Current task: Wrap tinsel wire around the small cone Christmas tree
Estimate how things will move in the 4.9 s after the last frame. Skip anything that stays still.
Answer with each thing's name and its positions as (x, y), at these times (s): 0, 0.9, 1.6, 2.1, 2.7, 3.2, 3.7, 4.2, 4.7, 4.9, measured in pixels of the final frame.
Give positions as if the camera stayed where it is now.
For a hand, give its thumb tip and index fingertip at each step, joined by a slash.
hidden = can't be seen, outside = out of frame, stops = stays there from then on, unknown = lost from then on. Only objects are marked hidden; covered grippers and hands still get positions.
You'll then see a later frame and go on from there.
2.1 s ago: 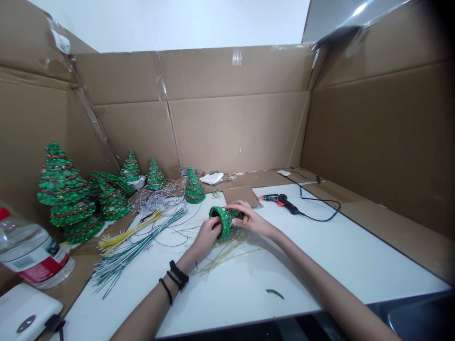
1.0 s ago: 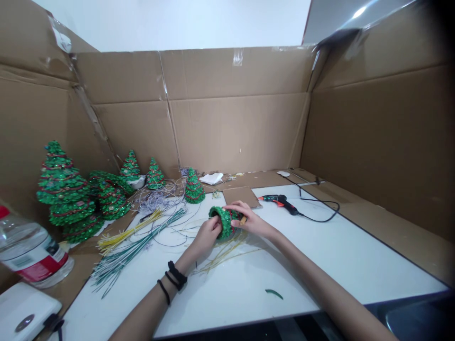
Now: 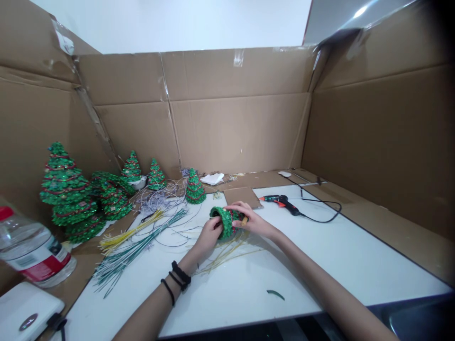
wooden-handled craft tool: (244, 221) (242, 223) (272, 207) (266, 211) (262, 208) (262, 209) (264, 212) (262, 212) stops
left hand: (226, 224)/(232, 222) (226, 224)/(231, 225) (224, 225)/(231, 225) (226, 224)/(232, 225) (226, 222)/(231, 224) (226, 222)/(231, 224) (225, 222)/(231, 224) (227, 222)/(231, 227) (228, 222)/(224, 231) (227, 222)/(224, 231)
right hand: (231, 223)/(225, 210) (230, 223)/(223, 209) (254, 198)/(250, 217) (245, 204)/(245, 225) (240, 202)/(240, 227) (241, 202)/(242, 226) (242, 204)/(243, 228) (239, 204)/(241, 227) stops

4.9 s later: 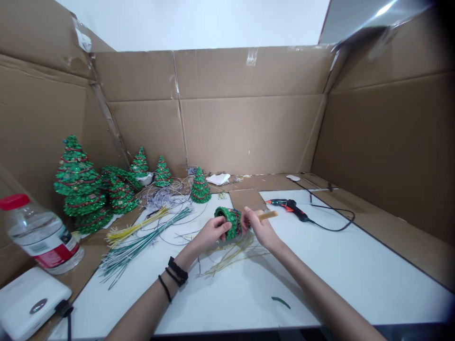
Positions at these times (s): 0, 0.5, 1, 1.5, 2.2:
wooden-handled craft tool: (267, 215) (269, 218) (269, 222) (269, 228) (274, 224)
left hand: (233, 224)/(229, 232) (233, 222)/(228, 233) (234, 223)/(228, 232) (233, 222)/(227, 232) (226, 220)/(217, 225)
right hand: (243, 207)/(246, 231) (244, 207)/(247, 232) (246, 210)/(246, 233) (246, 212)/(245, 234) (252, 204)/(247, 211)

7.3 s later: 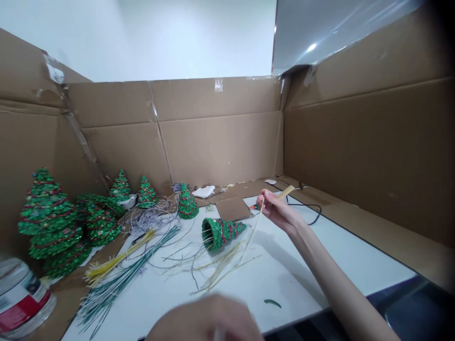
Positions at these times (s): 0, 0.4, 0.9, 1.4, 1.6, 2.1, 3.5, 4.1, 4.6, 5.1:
wooden-handled craft tool: (286, 192) (253, 206) (251, 212) (250, 214) (263, 207) (276, 204) (242, 241) (239, 249) (242, 228) (239, 228)
thin gold tinsel wire: (254, 230) (239, 246) (236, 252) (235, 254) (238, 239) (249, 237) (225, 231) (224, 230) hidden hidden
left hand: (230, 298)/(237, 293) (244, 229)/(247, 239) (241, 232)/(243, 245) (237, 231)/(240, 242) (241, 234)/(244, 245) (250, 244)/(252, 254) (225, 229)/(227, 234) (221, 225)/(221, 244) (215, 241)/(209, 251) (207, 224)/(207, 231)
right hand: (264, 194)/(263, 195) (238, 214)/(243, 220) (238, 223)/(243, 227) (233, 219)/(235, 223) (244, 209)/(247, 210) (257, 201)/(260, 199) (233, 225)/(232, 232) (230, 228)/(229, 235) (234, 217)/(233, 221) (233, 220)/(232, 223)

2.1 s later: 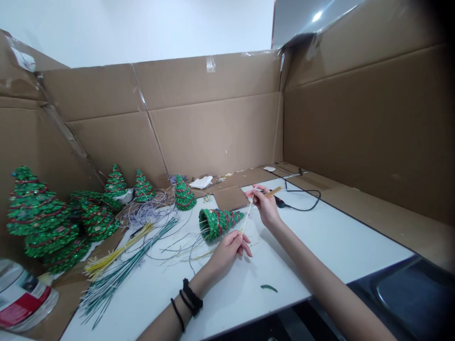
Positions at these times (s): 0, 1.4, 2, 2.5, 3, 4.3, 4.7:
wooden-handled craft tool: (273, 191) (237, 231) (235, 238) (238, 218) (235, 217) (230, 224) (229, 226)
thin gold tinsel wire: (245, 226) (220, 222) (219, 220) hidden hidden hidden hidden
left hand: (245, 233)/(248, 243) (220, 220)/(222, 224) (216, 216)/(216, 235) (211, 232)/(205, 242) (202, 215)/(203, 222) (211, 222)/(217, 220) (208, 224)/(216, 224)
right hand: (253, 190)/(256, 188) (228, 215)/(228, 222) (225, 218)/(224, 225) (230, 207)/(229, 211) (229, 210)/(228, 213) (231, 214)/(223, 205) (228, 213)/(220, 208)

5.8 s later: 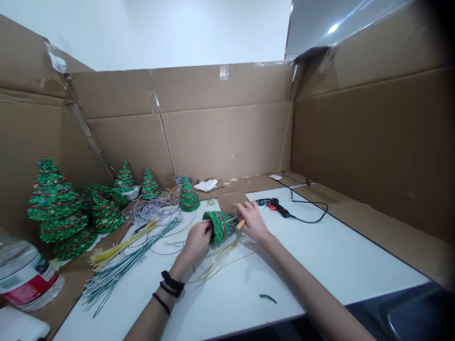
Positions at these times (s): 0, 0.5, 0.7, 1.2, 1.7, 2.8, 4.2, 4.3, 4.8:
wooden-handled craft tool: (240, 224) (239, 227) (235, 231) (239, 225) (236, 234) (267, 206) (255, 214) (255, 214) (264, 206)
black and orange hot glue gun: (272, 204) (272, 204) (272, 204) (272, 204) (272, 204) (255, 196) (240, 204) (240, 204) (255, 193)
left hand: (210, 229)/(215, 232) (211, 231)/(212, 239) (213, 229)/(215, 236) (211, 232)/(211, 238) (217, 227)/(222, 227) (221, 229)/(225, 229) (216, 229)/(220, 233) stops
right hand: (243, 219)/(231, 210) (241, 216)/(230, 209) (233, 218)/(224, 213) (231, 215)/(235, 225) (227, 218)/(233, 228) (256, 202)/(260, 195) (247, 207)/(244, 200) (247, 207)/(244, 200) (258, 199)/(261, 191)

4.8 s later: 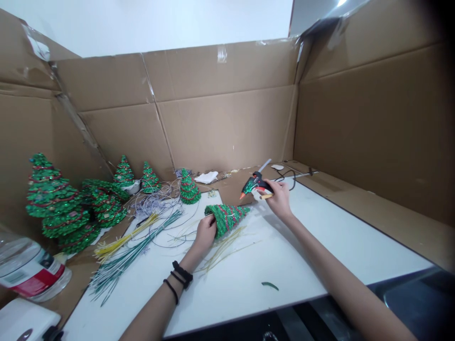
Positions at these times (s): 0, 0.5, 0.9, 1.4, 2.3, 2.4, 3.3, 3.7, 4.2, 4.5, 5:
wooden-handled craft tool: (266, 196) (277, 198) (276, 195) (246, 214) (239, 215) (240, 215) (239, 214) (239, 214) (239, 214) (239, 215) (243, 211)
black and orange hot glue gun: (256, 184) (274, 195) stops
left hand: (218, 221)/(222, 224) (220, 221)/(225, 221) (220, 221)/(226, 220) (220, 223)/(225, 221) (221, 221)/(226, 219) stops
right hand: (259, 189)/(262, 181) (274, 200)/(281, 199) (272, 192)/(278, 190) (232, 209)/(227, 204) (229, 211)/(225, 207) (229, 210)/(226, 206) (229, 211)/(226, 207) (228, 212)/(226, 207) (229, 213)/(226, 207) (228, 213)/(226, 207) (232, 208)/(227, 207)

